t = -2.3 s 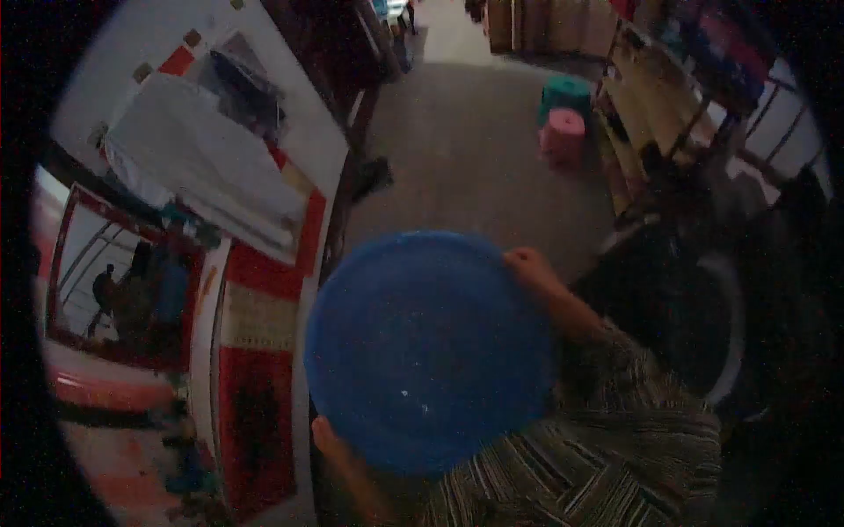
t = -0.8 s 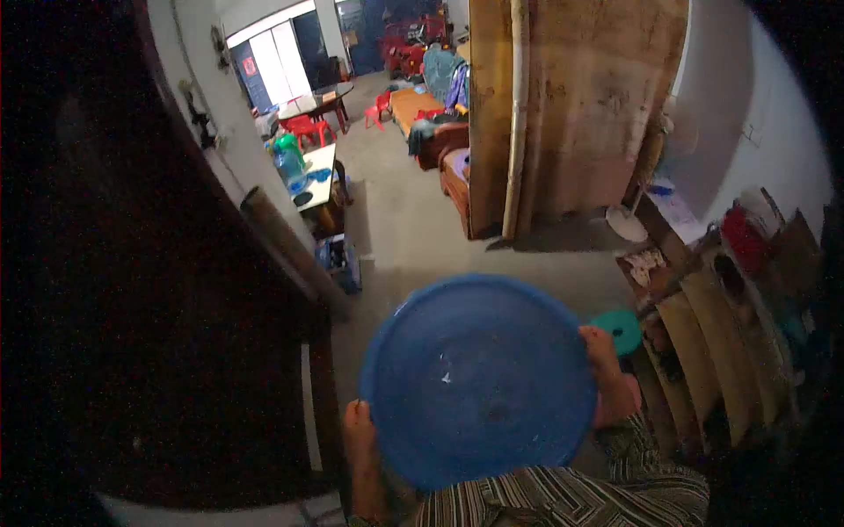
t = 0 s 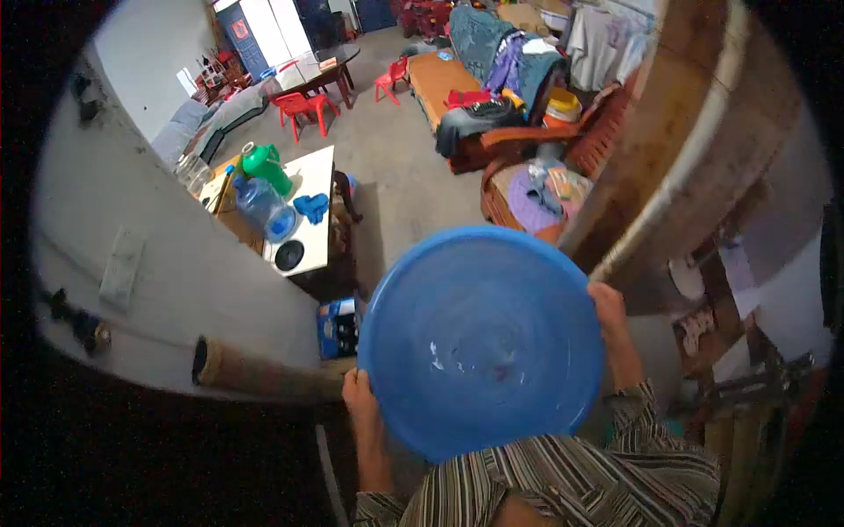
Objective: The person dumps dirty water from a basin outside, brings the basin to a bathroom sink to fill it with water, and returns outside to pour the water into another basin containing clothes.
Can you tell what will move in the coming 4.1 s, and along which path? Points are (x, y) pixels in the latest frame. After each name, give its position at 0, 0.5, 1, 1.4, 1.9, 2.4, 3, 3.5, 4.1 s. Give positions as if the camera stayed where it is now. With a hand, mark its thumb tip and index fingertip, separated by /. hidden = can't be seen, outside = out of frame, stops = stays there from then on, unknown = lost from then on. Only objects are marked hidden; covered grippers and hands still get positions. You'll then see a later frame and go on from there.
blue plastic basin with flower print: (480, 344) (414, 168) (372, 105) (348, 81) (315, 74) (277, 79) (245, 89) (235, 89) (235, 81)
left hand: (362, 377)/(369, 376) (330, 197)/(337, 200) (319, 128)/(323, 129) (308, 105)/(311, 106) (286, 95)/(289, 95) (255, 96)/(257, 96) (223, 105)/(225, 104) (213, 104)/(215, 103) (217, 92)/(218, 93)
right hand: (588, 292)/(584, 294) (494, 139)/(491, 144) (427, 76)/(426, 81) (386, 57)/(386, 62) (339, 54)/(340, 58) (296, 62)/(297, 66) (263, 74)/(264, 77) (252, 76)/(253, 79) (253, 68)/(254, 70)

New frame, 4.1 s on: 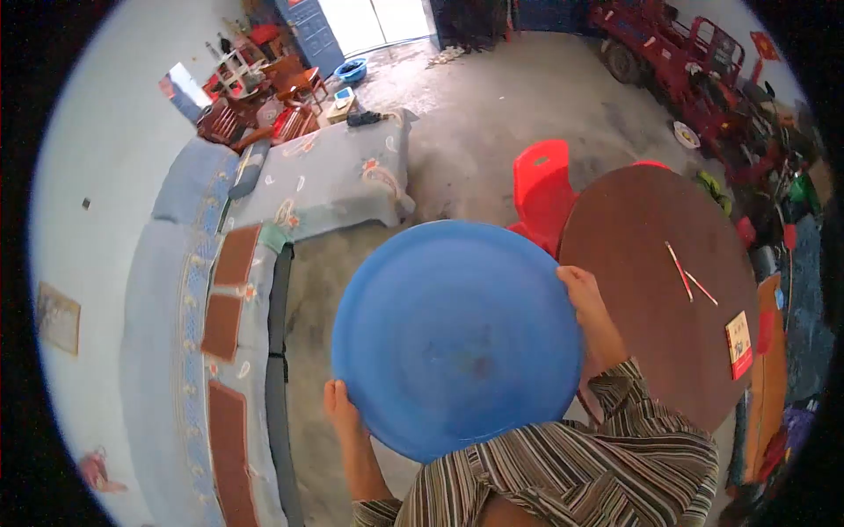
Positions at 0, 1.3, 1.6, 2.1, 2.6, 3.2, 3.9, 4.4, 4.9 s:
blue plastic basin with flower print: (456, 340) (429, 82) (429, 63) (418, 43) (401, 34) (387, 32) (402, 15) (403, 32) (405, 50)
left hand: (341, 383)/(350, 388) (370, 75)/(374, 78) (376, 60)/(380, 62) (375, 40)/(378, 42) (366, 31)/(368, 33) (358, 25)/(360, 27) (376, 11)/(377, 12) (385, 23)/(385, 26) (389, 41)/(388, 43)
right hand: (560, 269)/(554, 273) (486, 55)/(485, 59) (474, 36)/(474, 41) (455, 21)/(455, 25) (431, 15)/(430, 18) (417, 17)/(417, 20) (424, 3)/(424, 5) (424, 24)/(424, 27) (420, 43)/(422, 47)

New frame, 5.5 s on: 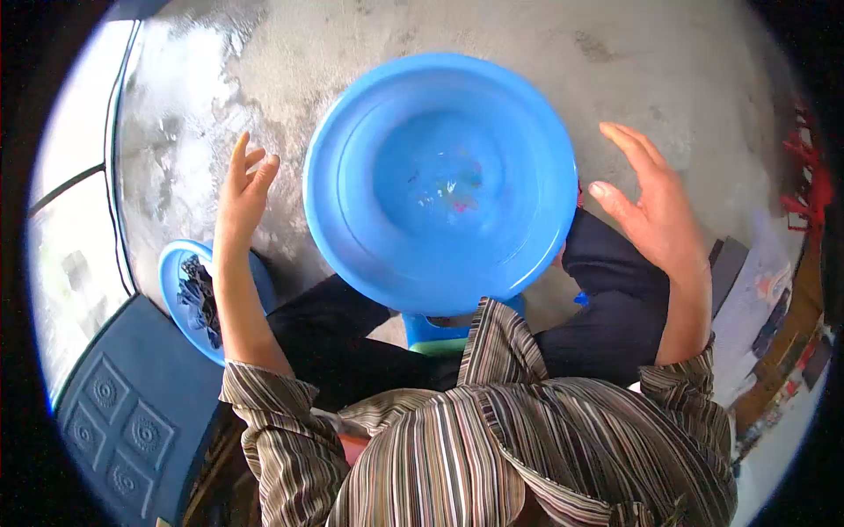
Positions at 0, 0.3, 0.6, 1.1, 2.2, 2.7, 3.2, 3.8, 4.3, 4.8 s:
blue plastic basin with flower print: (440, 184) (440, 184) (440, 184) (435, 184) (426, 206) (310, 256) (244, 273) (232, 283) stops
left hand: (273, 160)/(245, 139) (211, 213)/(193, 181) (220, 349)/(194, 316) (350, 262)/(316, 241) (318, 286)/(328, 281) (250, 376)/(257, 365) (231, 374)/(233, 365) stops
right hand: (602, 180)/(616, 123) (513, 274)/(521, 213) (481, 279)/(483, 244) (547, 175)/(556, 154) (517, 123)/(523, 139) (255, 120)/(302, 121) (109, 215)/(132, 188) (92, 245)/(102, 211) (87, 252)/(98, 221) (83, 252)/(93, 225)

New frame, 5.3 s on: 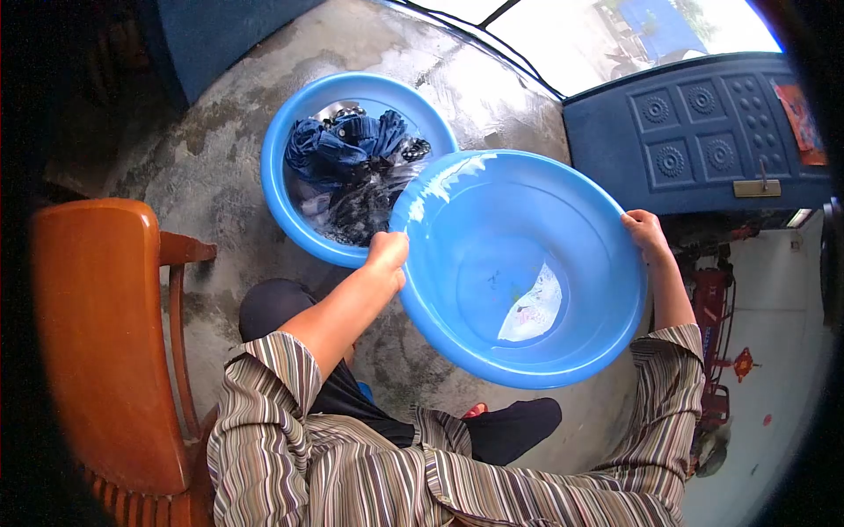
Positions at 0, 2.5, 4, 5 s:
blue plastic basin with flower print: (518, 269) (530, 162) (535, 356) (533, 385)
left hand: (406, 238)/(418, 237) (422, 243)/(437, 254) (378, 267)/(370, 278) (315, 233)/(306, 237)
right hand: (622, 215)/(622, 218) outside (558, 412)/(553, 413) (412, 232)/(400, 237)

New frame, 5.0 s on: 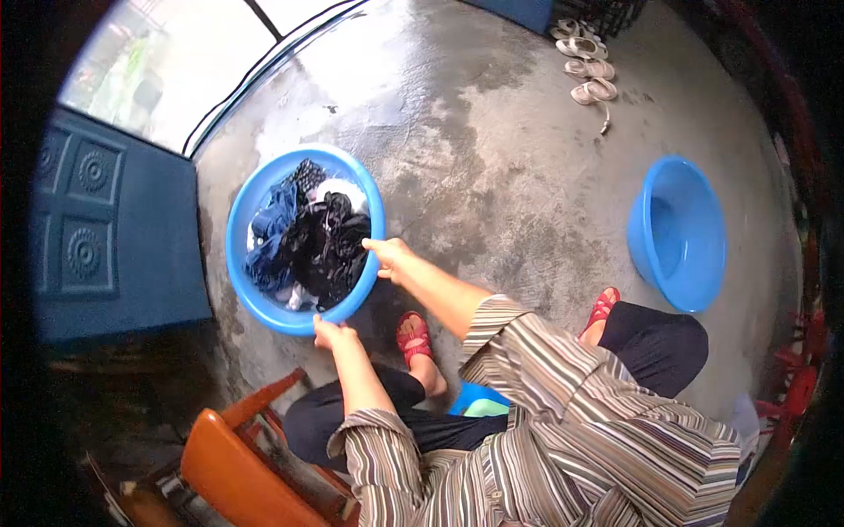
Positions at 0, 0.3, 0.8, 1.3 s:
blue plastic basin of clothes: (306, 240) (306, 241) (320, 235) (326, 243)
left hand: (314, 313)/(320, 317) (325, 318)/(317, 320) (340, 318)/(342, 317) (315, 334)/(323, 338)
right hand: (367, 239)/(373, 248) (370, 247)/(372, 252) (398, 252)/(396, 256) (421, 312)/(419, 317)

